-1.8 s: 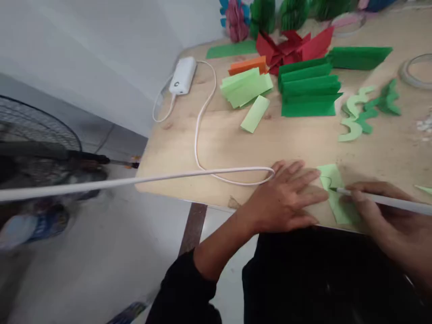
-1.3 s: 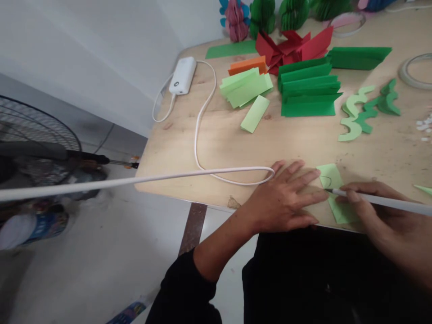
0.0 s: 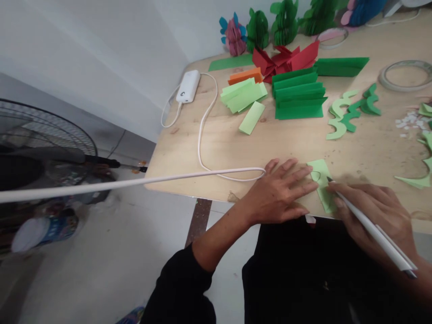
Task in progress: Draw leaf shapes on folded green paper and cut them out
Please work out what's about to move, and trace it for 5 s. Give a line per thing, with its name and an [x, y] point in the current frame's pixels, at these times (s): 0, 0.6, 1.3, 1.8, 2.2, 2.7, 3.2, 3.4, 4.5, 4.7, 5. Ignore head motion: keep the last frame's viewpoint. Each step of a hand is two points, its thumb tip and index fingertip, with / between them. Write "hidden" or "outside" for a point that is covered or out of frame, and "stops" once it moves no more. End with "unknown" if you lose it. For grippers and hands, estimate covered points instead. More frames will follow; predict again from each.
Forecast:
white pen: [373, 229] [375, 229] [376, 204] [374, 204] [375, 204] [377, 205] stops
left hand: [311, 216]/[316, 188] [311, 233]/[321, 206] [308, 230]/[322, 206] stops
right hand: [338, 200]/[326, 188] [338, 201]/[327, 191] [338, 196]/[336, 195] [338, 196]/[334, 195] [339, 196]/[334, 195] [343, 196]/[338, 195] [348, 198]/[343, 196] [346, 196]/[342, 195] [344, 195]/[339, 194] [344, 195]/[341, 194] [347, 195]/[344, 196]

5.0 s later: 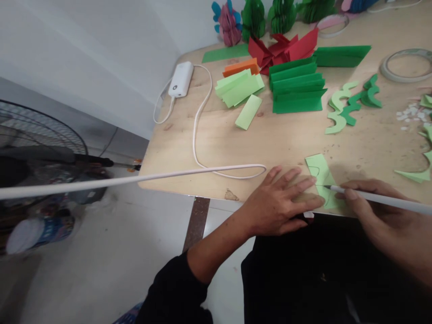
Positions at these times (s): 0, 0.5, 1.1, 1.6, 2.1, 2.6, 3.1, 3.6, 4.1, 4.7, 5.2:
white pen: [381, 199] [381, 199] [380, 200] [379, 203] [378, 205] [380, 208] [387, 198] [403, 203] [351, 179] [342, 179] [342, 179]
right hand: [348, 191]/[343, 192] [349, 191]/[345, 191] [348, 193]/[344, 193] [350, 194]/[347, 196] [348, 197]/[343, 198] [347, 201]/[343, 202] [362, 190]/[354, 192] [373, 189]/[361, 169] [355, 165]/[336, 154] [353, 162]/[339, 151] [356, 159]/[344, 150]

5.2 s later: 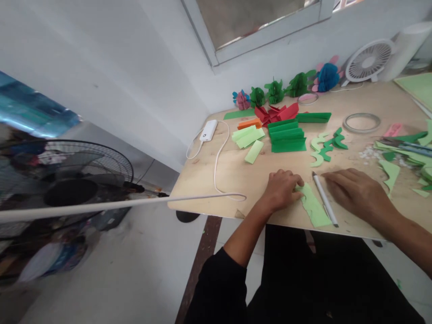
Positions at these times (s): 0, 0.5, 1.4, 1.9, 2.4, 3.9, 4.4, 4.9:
light green folded paper with drawn curves: [315, 206] [315, 206] [314, 216] [312, 216] [310, 215] [300, 200] [306, 204] [317, 198]
wavy light green paper template: [305, 198] [304, 200] [283, 176] stops
plain light green folded paper: [254, 152] [254, 152] [254, 152] [255, 149] [258, 156] [260, 182] stops
blue-handled thread snips: [406, 146] [406, 146] [406, 146] [406, 146] [406, 146] [406, 146] [407, 160] [409, 188]
left hand: [300, 194]/[300, 189] [296, 192]/[297, 194] [264, 169]/[266, 162] [253, 159]/[249, 155] [251, 167]/[251, 169] [295, 206]/[300, 204] [302, 194]/[302, 198] [302, 204]/[313, 203]
right hand: [331, 184]/[322, 177] [332, 183]/[324, 178] [325, 212]/[316, 201] [316, 211]/[308, 201] [312, 209]/[306, 201] [398, 147]/[407, 146] unknown

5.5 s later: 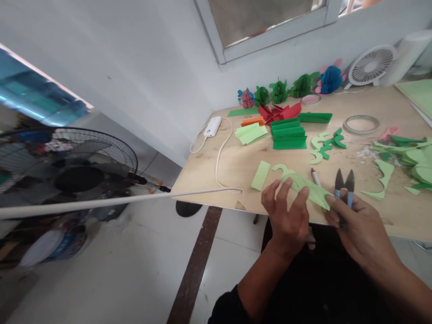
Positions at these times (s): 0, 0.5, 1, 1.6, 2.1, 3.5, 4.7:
light green folded paper with drawn curves: [312, 192] [305, 193] [302, 184] [308, 184] stops
blue-handled thread snips: [344, 193] [345, 198] [334, 221] stops
left hand: [298, 206]/[309, 195] [314, 196]/[311, 207] [311, 186]/[308, 198] [319, 186]/[316, 202] stops
right hand: [323, 194]/[336, 206] [322, 198]/[325, 200] [341, 212]/[319, 218] [337, 211]/[337, 240] [335, 212]/[335, 240] stops

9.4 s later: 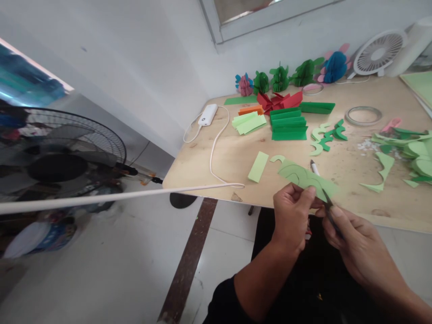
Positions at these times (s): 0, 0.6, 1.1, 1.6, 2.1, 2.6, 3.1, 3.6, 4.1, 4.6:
right hand: [330, 209]/[334, 238] [330, 209]/[333, 238] [329, 209]/[332, 235] [329, 210]/[329, 235] [329, 209]/[332, 235] [329, 208]/[333, 236] [330, 208]/[331, 236] [328, 209]/[327, 231] [330, 207]/[334, 237] [328, 208]/[335, 239]

